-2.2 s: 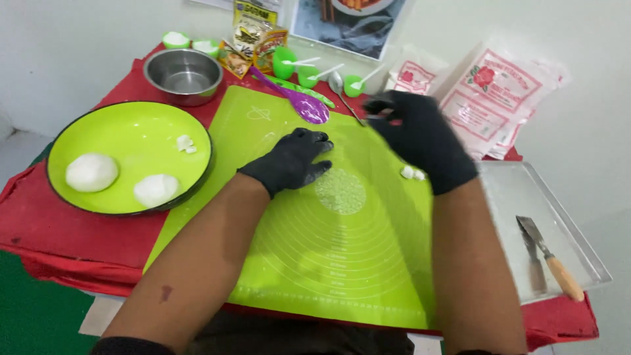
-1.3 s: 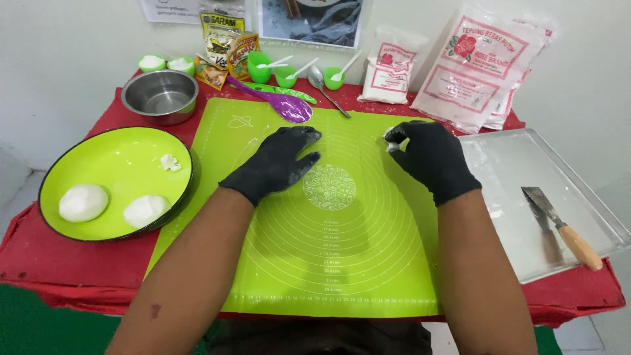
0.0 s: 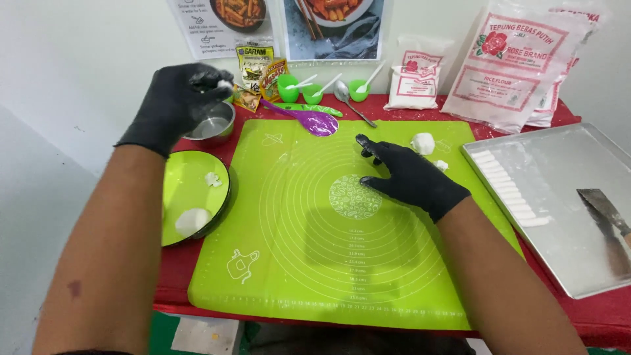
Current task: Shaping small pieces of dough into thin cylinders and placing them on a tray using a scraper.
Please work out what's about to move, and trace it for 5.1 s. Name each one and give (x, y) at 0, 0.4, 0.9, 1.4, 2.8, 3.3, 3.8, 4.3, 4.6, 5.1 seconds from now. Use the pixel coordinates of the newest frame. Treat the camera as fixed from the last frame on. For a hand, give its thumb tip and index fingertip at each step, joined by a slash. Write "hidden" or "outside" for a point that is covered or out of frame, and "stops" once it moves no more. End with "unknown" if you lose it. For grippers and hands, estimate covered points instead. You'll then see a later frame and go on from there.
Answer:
small white dough piece: (225, 86) (249, 116) (236, 112) (208, 113) (201, 111) (232, 87) (355, 127) (333, 158) (326, 160) (314, 162)
left hand: (233, 90)/(230, 76) (255, 125)/(254, 100) (237, 121)/(235, 107) (211, 117)/(206, 104) (200, 116)/(202, 94) (235, 103)/(231, 75) (343, 135)/(350, 106) (325, 116)/(360, 116) (312, 113)/(353, 107) (319, 112)/(354, 111)
right hand: (362, 182)/(358, 137) (363, 183)/(359, 144) (363, 184)/(359, 152) (362, 185)/(359, 153) (359, 185)/(355, 152) (358, 182)/(355, 149) (356, 152)/(367, 109) (334, 164)/(335, 148) (317, 174)/(314, 165) (322, 176)/(320, 156)

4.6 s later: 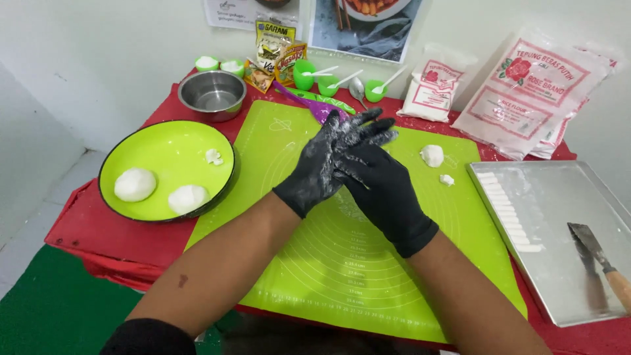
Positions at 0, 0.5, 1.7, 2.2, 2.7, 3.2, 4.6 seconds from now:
small white dough piece: (352, 158) (340, 159) (339, 166) (337, 165) hidden hidden hidden
left hand: (341, 106)/(383, 109) (350, 107)/(384, 112) (333, 103)/(372, 106) (332, 97)/(375, 105) (359, 105)/(376, 116) (348, 108)/(370, 114) (338, 132)/(362, 115)
right hand: (338, 171)/(338, 162) (341, 174)/(344, 153) (340, 172)/(339, 158) (337, 170)/(337, 156) (340, 170)/(341, 162) (339, 172)/(346, 140) (314, 190)/(324, 137)

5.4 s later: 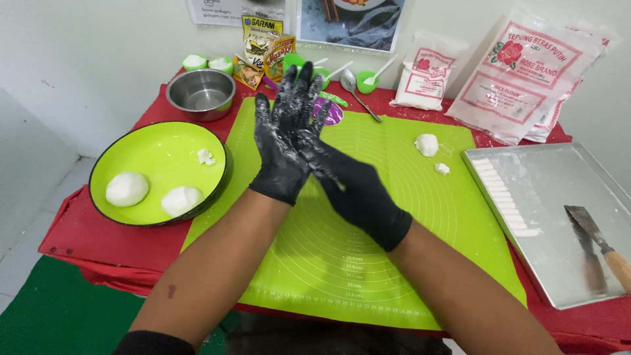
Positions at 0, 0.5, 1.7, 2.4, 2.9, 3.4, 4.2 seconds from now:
left hand: (258, 93)/(292, 63) (310, 90)/(348, 92) (326, 102)/(362, 98) (324, 101)/(364, 97) (318, 94)/(360, 91) (313, 91)/(363, 91) (360, 130)/(367, 119)
right hand: (317, 171)/(306, 144) (325, 167)/(326, 152) (338, 166)/(331, 156) (334, 170)/(328, 165) (333, 165)/(327, 155) (331, 172)/(327, 156) (374, 135)/(374, 125)

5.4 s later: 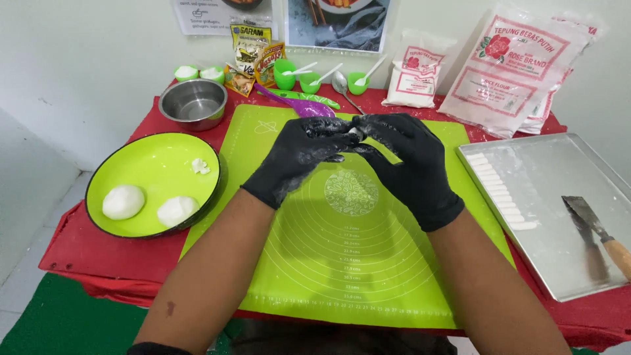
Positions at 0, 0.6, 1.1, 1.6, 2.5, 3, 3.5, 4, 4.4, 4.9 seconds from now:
small white dough piece: (355, 132) (347, 174) (340, 198) (337, 202) (334, 253) (331, 239) (336, 171) (348, 155) (359, 143) (354, 147)
left hand: (346, 143)/(347, 126) (330, 113)/(336, 122) (334, 151)/(331, 152) (335, 151)/(333, 153) (335, 152)/(331, 154) (335, 152)/(331, 154) (332, 138)/(334, 143) (346, 147)/(351, 137) (351, 148)/(360, 135) (350, 144)/(358, 133)
right hand: (358, 141)/(361, 129) (344, 170)/(345, 162) (339, 203)/(335, 194) (335, 207)/(337, 203) (323, 254)/(323, 244) (324, 241)/(326, 232) (333, 189)/(330, 172) (348, 150)/(352, 135) (352, 142)/(356, 128) (345, 149)/(350, 133)

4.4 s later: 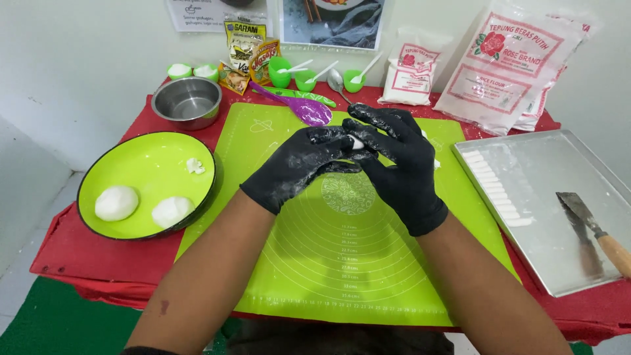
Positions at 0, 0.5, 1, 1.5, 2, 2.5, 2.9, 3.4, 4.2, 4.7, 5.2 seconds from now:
small white dough piece: (356, 143) (351, 147) (352, 149) (353, 151) (354, 145) (355, 139) (353, 139) (346, 145) (304, 144) stops
left hand: (348, 148)/(357, 135) (347, 144)/(355, 133) (348, 147)/(353, 140) (345, 143)/(350, 134) (353, 152)/(353, 133) (351, 144)/(353, 123) (351, 146)/(353, 124) (309, 94)/(350, 92) (262, 90)/(313, 78) (258, 91)/(317, 77) (261, 90)/(312, 80)
right hand: (349, 142)/(353, 127) (342, 149)/(347, 133) (349, 149)/(353, 133) (345, 151)/(351, 133) (348, 148)/(351, 134) (352, 143)/(356, 128) (352, 141)/(357, 125) (344, 149)/(346, 135) (310, 180)/(306, 147) (311, 183)/(308, 150) (317, 183)/(309, 150)

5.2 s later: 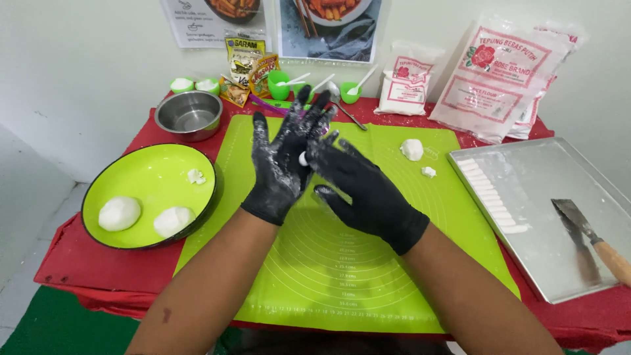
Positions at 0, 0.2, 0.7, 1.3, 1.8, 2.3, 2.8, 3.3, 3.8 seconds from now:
left hand: (261, 104)/(309, 94) (255, 109)/(302, 88) (250, 109)/(297, 85) (259, 113)/(312, 91) (254, 109)/(304, 87) (246, 108)/(293, 84) (244, 109)/(292, 84) (247, 111)/(301, 86) (270, 113)/(326, 97)
right hand: (315, 192)/(307, 161) (302, 209)/(291, 178) (299, 211)/(287, 181) (303, 214)/(292, 180) (299, 217)/(290, 181) (299, 216)/(287, 187) (304, 202)/(294, 171) (308, 189)/(302, 155) (310, 194)/(304, 149)

